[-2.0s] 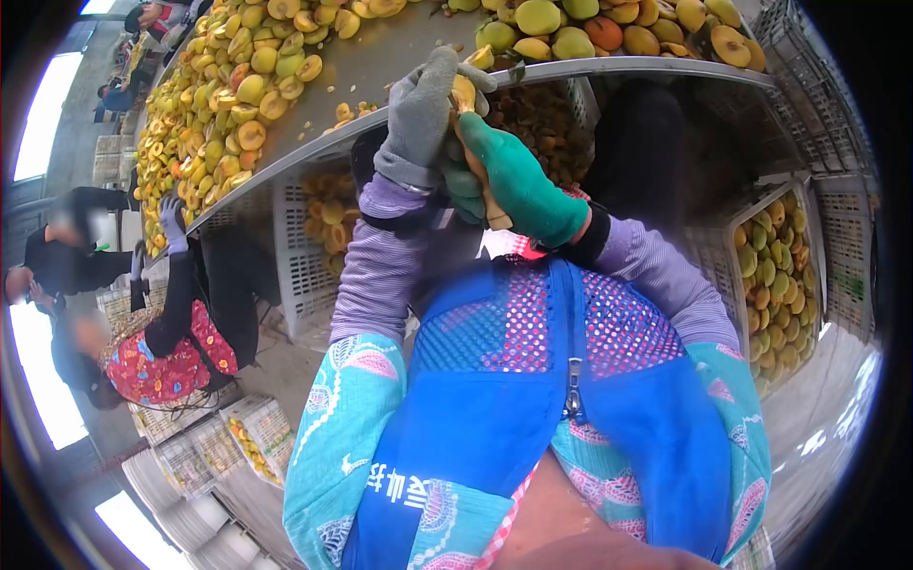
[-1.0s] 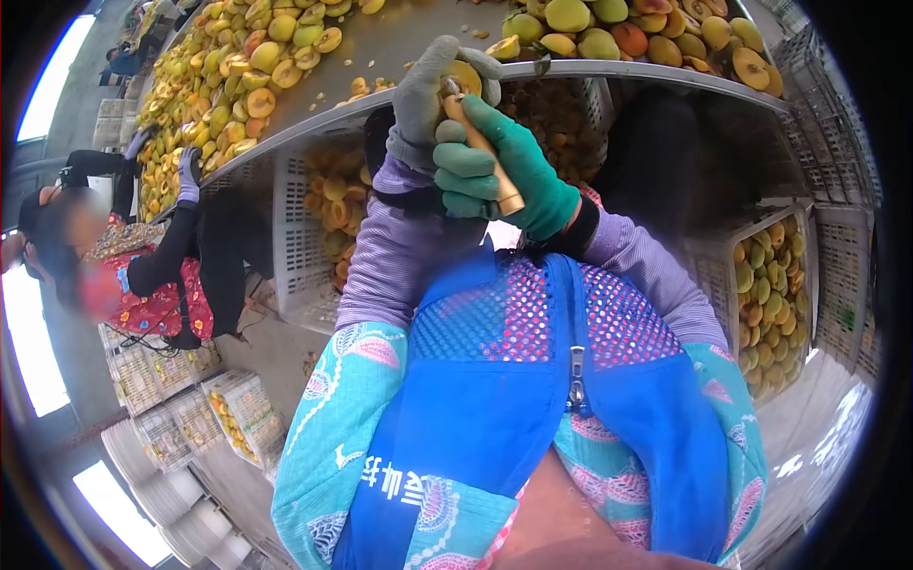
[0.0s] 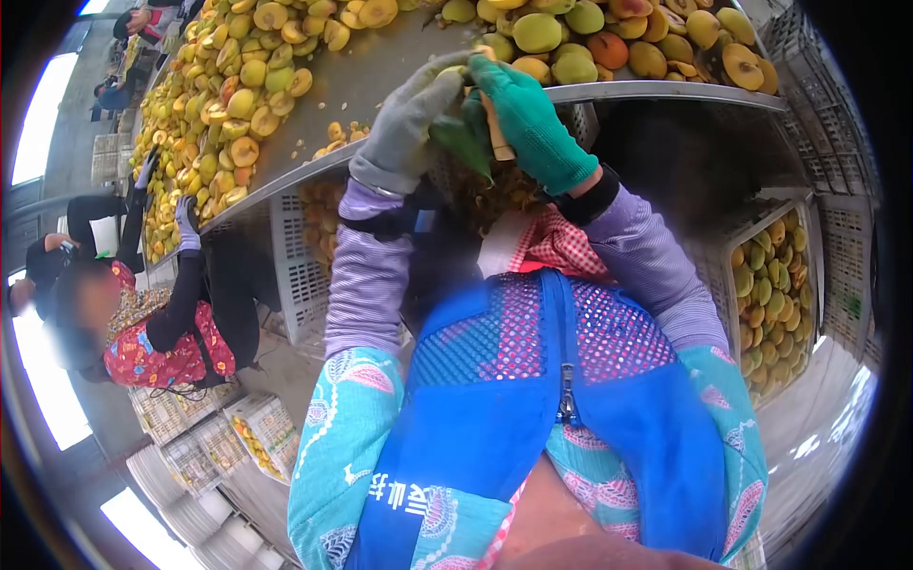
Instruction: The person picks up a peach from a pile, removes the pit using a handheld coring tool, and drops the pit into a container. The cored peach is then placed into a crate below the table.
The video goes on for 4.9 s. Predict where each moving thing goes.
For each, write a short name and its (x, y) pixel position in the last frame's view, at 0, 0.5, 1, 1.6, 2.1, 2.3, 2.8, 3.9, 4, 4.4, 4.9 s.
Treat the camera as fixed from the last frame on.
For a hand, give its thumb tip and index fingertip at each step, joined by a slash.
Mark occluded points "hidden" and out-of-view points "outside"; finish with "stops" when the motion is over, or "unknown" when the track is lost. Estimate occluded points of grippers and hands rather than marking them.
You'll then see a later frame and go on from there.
wooden-handled coring tool: (494, 121) (474, 136) (466, 186) (476, 213) (550, 168) (526, 151) (502, 154) (464, 130) (462, 132) (461, 133) (462, 140)
peach half: (462, 68) (435, 116) (446, 126) (319, 205) hidden hidden hidden hidden hidden hidden hidden
peach half: (496, 47) (496, 47) (496, 47) (496, 47) (489, 48) (428, 63) (452, 110) (434, 119) (435, 122) (435, 119) (436, 129)
left hand: (454, 90)/(468, 70) (401, 89)/(439, 77) (423, 82)/(467, 98) (294, 166)/(323, 158) (494, 55)/(464, 31) (410, 61)/(431, 43) (432, 93)/(462, 79) (387, 93)/(441, 80) (380, 93)/(443, 82) (401, 99)/(431, 78) (398, 106)/(440, 88)
right hand: (479, 56)/(467, 84) (459, 142)/(470, 148) (448, 147)/(444, 180) (463, 171)/(456, 210) (548, 119)/(528, 142) (512, 110)/(498, 131) (483, 112)/(480, 120) (453, 137)/(464, 144) (453, 140)/(463, 162) (448, 143)/(446, 155) (451, 155)/(468, 148)

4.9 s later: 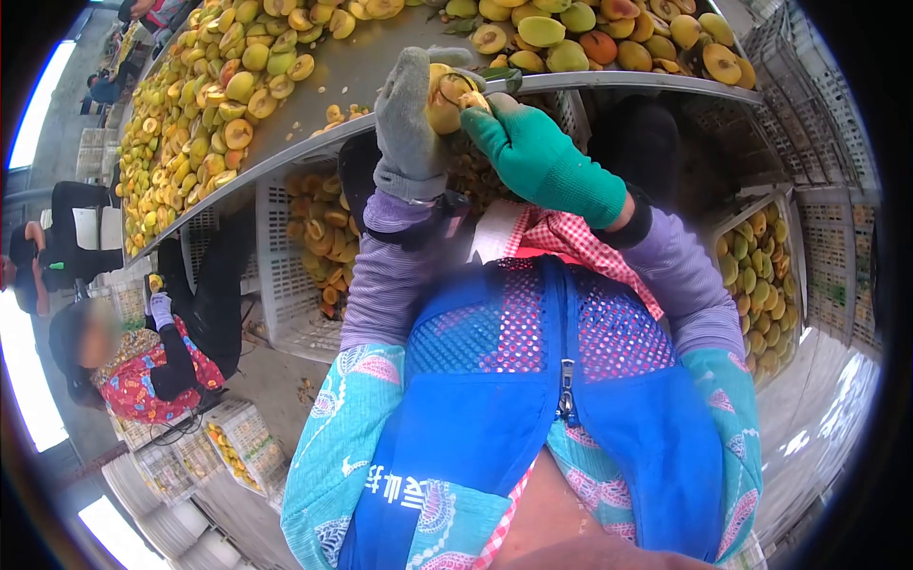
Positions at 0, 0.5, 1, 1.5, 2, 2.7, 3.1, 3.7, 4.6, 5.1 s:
wooden-handled coring tool: (476, 105) (488, 157) (487, 160) (485, 157) (495, 153) (467, 162) (482, 192) (649, 8) outside outside
peach half: (449, 97) (467, 100) (475, 87) (481, 86) (488, 86) (440, 92) hidden hidden hidden hidden
left hand: (421, 68)/(456, 61) (455, 56)/(478, 72) (443, 49)/(475, 59) (455, 45)/(483, 63) (447, 52)/(499, 67) (413, 51)/(479, 62) (291, 189)/(290, 190) outside outside outside
right hand: (468, 116)/(479, 116) (467, 117)/(460, 155) (468, 112)/(462, 152) (467, 111)/(462, 153) (486, 99)/(467, 130) (460, 105)/(447, 144) (460, 156)/(460, 185) outside outside outside

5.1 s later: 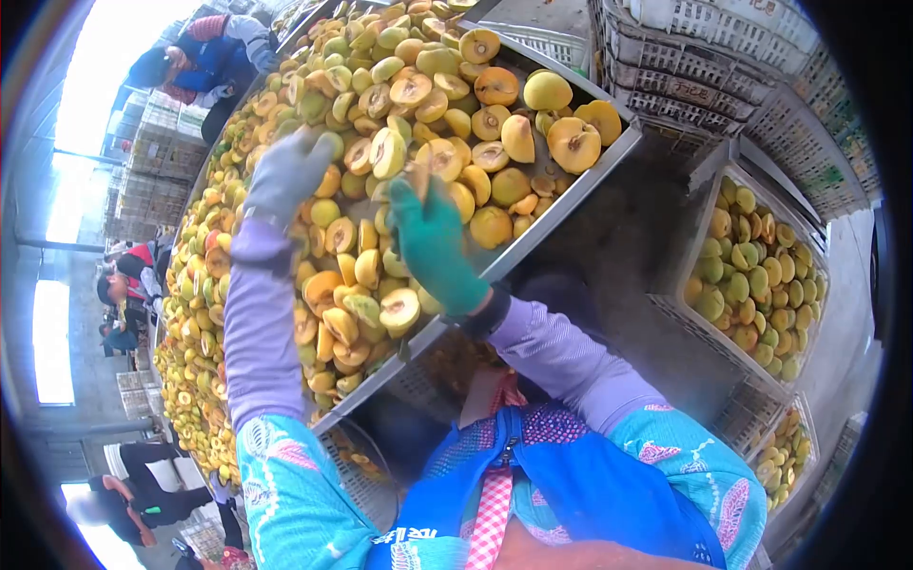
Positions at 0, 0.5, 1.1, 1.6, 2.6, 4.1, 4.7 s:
wooden-handled coring tool: (419, 182) (462, 175) (368, 265) (351, 419) (359, 437) (393, 470) (388, 434)
peach half: hidden (482, 53) (286, 269) (329, 437) (342, 428) (314, 466) hidden
peach half: hidden hidden hidden hidden (313, 433) (313, 433) (304, 399)
left hand: (335, 143)/(321, 141) (474, 57)/(477, 42) (279, 267)/(276, 242) (305, 444)/(309, 416) (318, 425)/(315, 409) (292, 462)/(300, 447) (306, 397)/(294, 383)
right hand: (394, 186)/(397, 195) (459, 139)/(457, 147) (352, 274)/(370, 270) (355, 435)/(368, 419) (358, 449)/(369, 445) (373, 454)/(383, 475) (365, 430)/(378, 427)

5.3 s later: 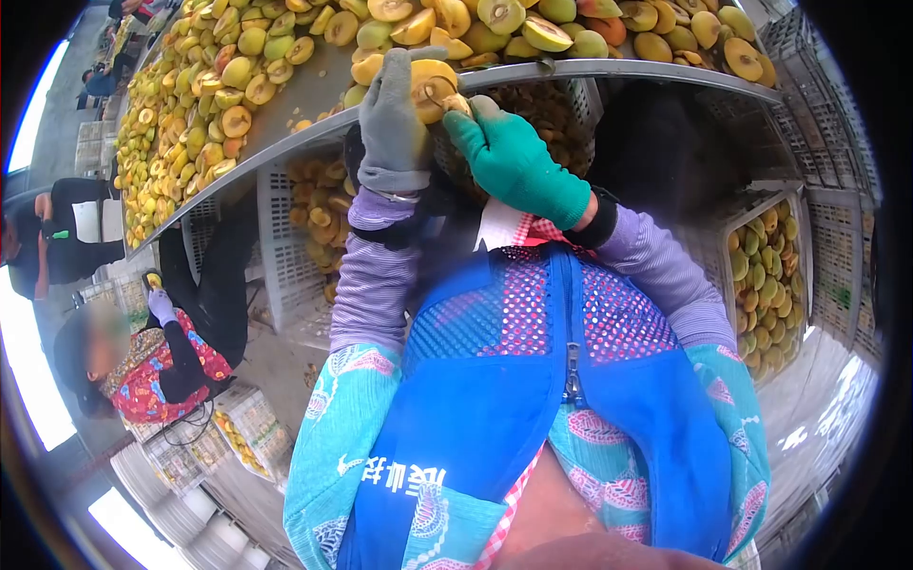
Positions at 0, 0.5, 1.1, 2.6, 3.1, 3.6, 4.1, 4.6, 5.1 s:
wooden-handled coring tool: (456, 110) (463, 108) (475, 109) (489, 148) (456, 179) (495, 149) (439, 105) (442, 111) (443, 116)
peach half: (432, 90) (453, 79) (467, 78) (466, 74) (409, 88) hidden hidden hidden hidden
peach half: (369, 68) (369, 68) (369, 68) (369, 68) (369, 68) (380, 55) (396, 91) (422, 94) (430, 91)
left hand: (421, 68)/(419, 61) (417, 46)/(451, 50) (428, 44)/(464, 49) (447, 31)/(490, 57) (354, 72)/(412, 64) (388, 59)/(350, 63) (378, 69)/(391, 53) (389, 65)/(422, 53) (389, 46)/(427, 53)
right hand: (449, 119)/(468, 120) (452, 113)/(450, 108) (462, 115)/(463, 117) (476, 96)/(463, 139) (446, 123)/(434, 171) (483, 110)/(475, 139) (430, 116)/(447, 115) (431, 122)/(449, 128) (433, 127)/(446, 130)

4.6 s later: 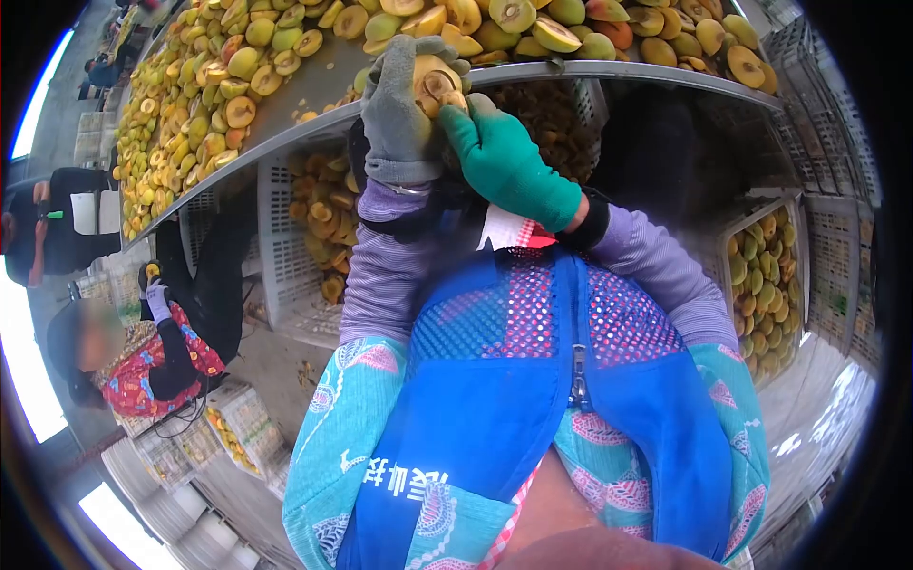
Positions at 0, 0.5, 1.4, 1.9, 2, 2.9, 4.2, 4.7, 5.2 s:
wooden-handled coring tool: (454, 104) (455, 108) (471, 158) (521, 168) (514, 150) (448, 115) (473, 164) (512, 171) (453, 79)
peach half: (364, 81) (364, 81) (364, 81) (364, 81) (371, 76) (439, 95) (461, 98) hidden hidden
peach half: (381, 27) (381, 27) (381, 27) (381, 27) (381, 27) (381, 27) (381, 27) (381, 27) (426, 54)
left hand: (405, 54)/(436, 45) (406, 36)/(443, 45) (425, 40)/(457, 54) (336, 94)/(321, 96) (367, 74)/(358, 68) (401, 43)/(455, 60) (436, 45)/(476, 84) (364, 43)/(344, 42) (393, 43)/(421, 28)
right hand: (443, 114)/(460, 121) (445, 118)/(457, 123) (453, 104)/(440, 148) (505, 123)/(501, 147) (504, 112)/(497, 139) (438, 122)/(445, 126) (451, 111)/(444, 153) (500, 128)/(491, 155) (446, 86)/(453, 93)

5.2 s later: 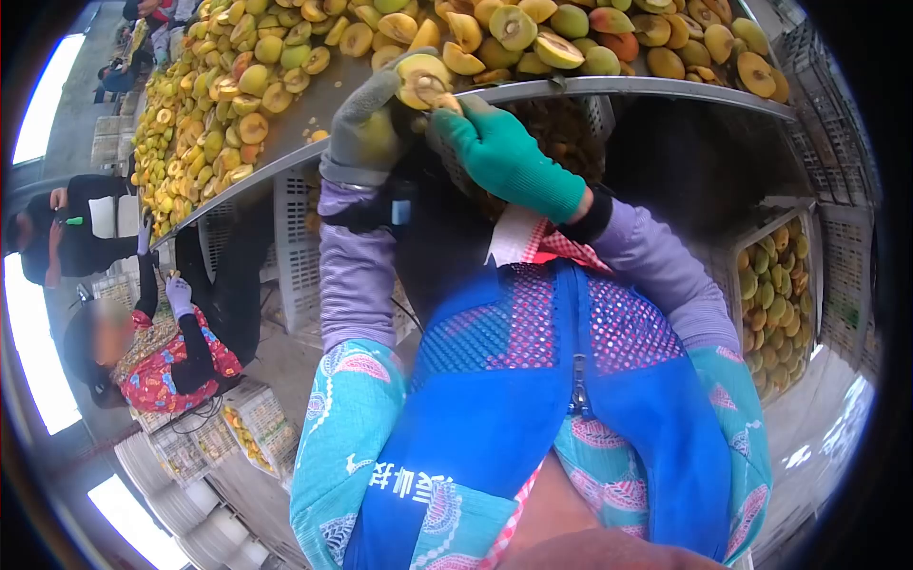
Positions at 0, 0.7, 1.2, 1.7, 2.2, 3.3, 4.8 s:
wooden-handled coring tool: (448, 107) (475, 133) (481, 129) (480, 130) (470, 126) (490, 191) (506, 189)
peach half: (422, 81) (459, 109) (471, 110) (470, 101) (456, 101) (475, 110) hidden
left hand: (388, 73)/(416, 54) (426, 66)/(473, 70) (472, 87)/(484, 76) (432, 66)/(469, 63) (411, 67)/(463, 64) (451, 61)/(496, 84) (358, 68)/(337, 72)
right hand: (440, 116)/(450, 120) (465, 139)/(464, 144) (468, 136)/(461, 147) (465, 132)/(456, 147) (458, 133)/(457, 140) (473, 132)/(460, 173) (488, 153)/(487, 181)

